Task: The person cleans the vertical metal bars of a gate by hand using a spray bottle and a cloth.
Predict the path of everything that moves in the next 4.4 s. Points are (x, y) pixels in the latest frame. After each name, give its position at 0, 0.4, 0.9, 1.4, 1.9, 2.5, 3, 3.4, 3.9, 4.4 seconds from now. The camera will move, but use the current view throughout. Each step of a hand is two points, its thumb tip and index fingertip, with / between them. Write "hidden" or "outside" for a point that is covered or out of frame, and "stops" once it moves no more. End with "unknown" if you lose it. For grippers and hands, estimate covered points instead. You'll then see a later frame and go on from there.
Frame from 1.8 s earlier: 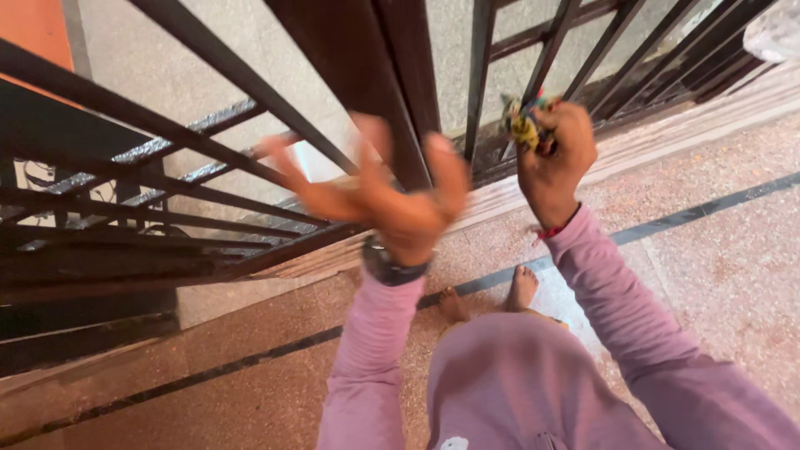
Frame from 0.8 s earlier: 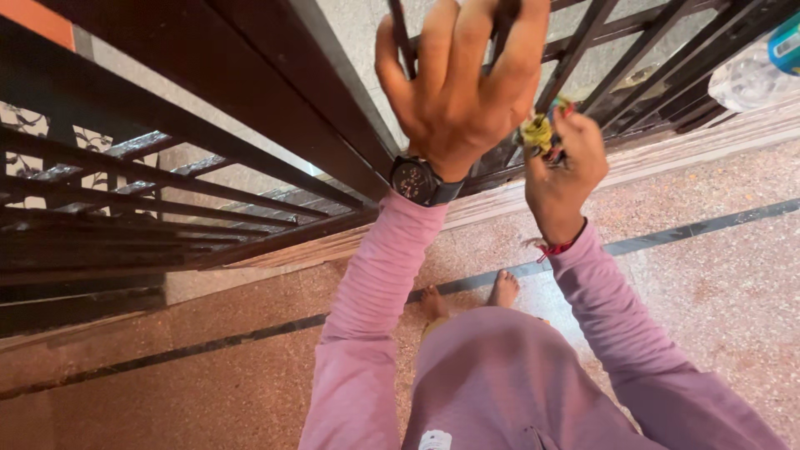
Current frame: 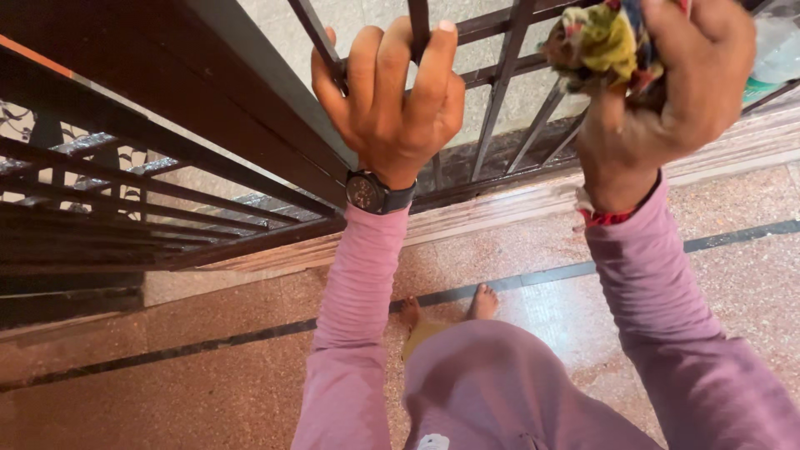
multicolored crumpled cloth: (606, 48) (562, 99) (552, 145) (636, 56) (538, 139) (560, 88) (574, 102) (544, 124) (588, 91) (521, 158)
left hand: (430, 49)/(448, 26) (430, 49)/(446, 24) (424, 49)/(430, 24) (421, 53)/(427, 25) (418, 52)/(424, 20) (431, 50)/(436, 21) (450, 51)/(448, 36) (464, 57)/(454, 40) (455, 51)/(455, 38) (459, 54)/(453, 34)
right hand: (616, 39)/(644, 5) (562, 94)/(575, 80) (562, 148)/(571, 126) (632, 72)/(657, 38) (535, 150)/(552, 122) (542, 97)/(545, 89) (558, 108)/(568, 105) (535, 134)/(549, 129) (579, 78)/(595, 91) (511, 154)/(529, 158)

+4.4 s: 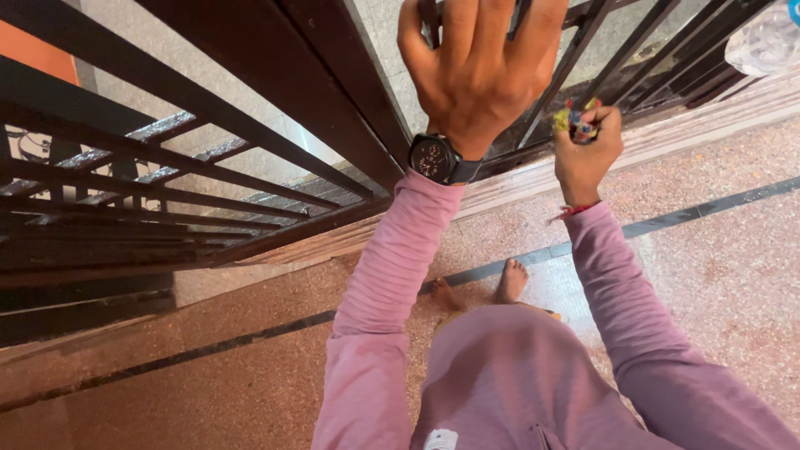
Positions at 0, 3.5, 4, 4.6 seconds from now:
multicolored crumpled cloth: (576, 120) (573, 116) (629, 54) (754, 22)
right hand: (564, 117)/(587, 119) (567, 116)/(574, 99) (615, 49)/(637, 33) (735, 7)/(746, 18)

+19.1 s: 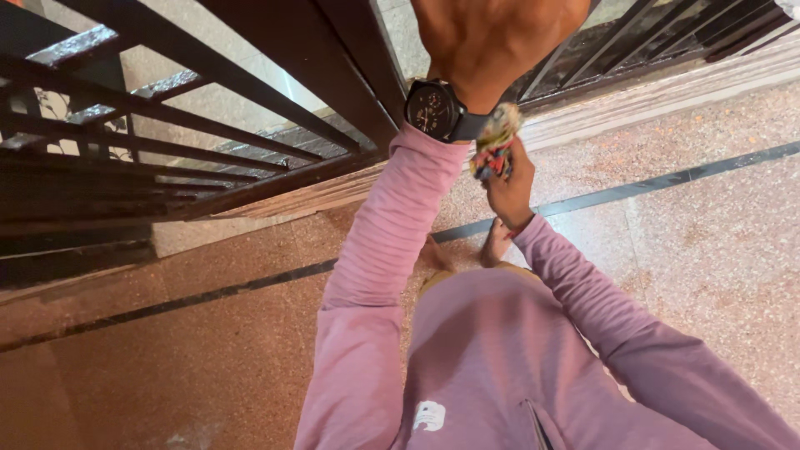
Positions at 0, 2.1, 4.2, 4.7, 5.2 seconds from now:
multicolored crumpled cloth: (495, 144) (496, 125) hidden (491, 122) hidden
right hand: (494, 163)/(499, 132) (455, 164)/(465, 154) (452, 149)/(464, 143) (448, 161)/(468, 146) (446, 164)/(459, 151)

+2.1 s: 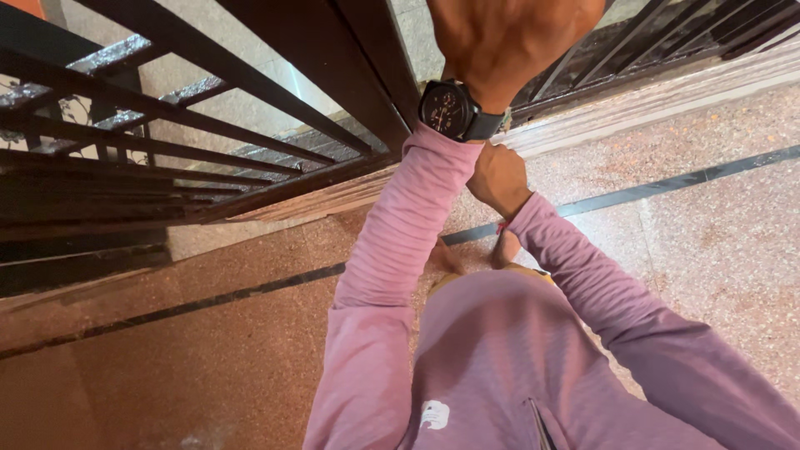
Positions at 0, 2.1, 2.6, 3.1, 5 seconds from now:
right hand: (461, 163)/(472, 153) (459, 148)/(470, 143) (455, 160)/(475, 145) (452, 163)/(465, 150) (457, 162)/(474, 131)

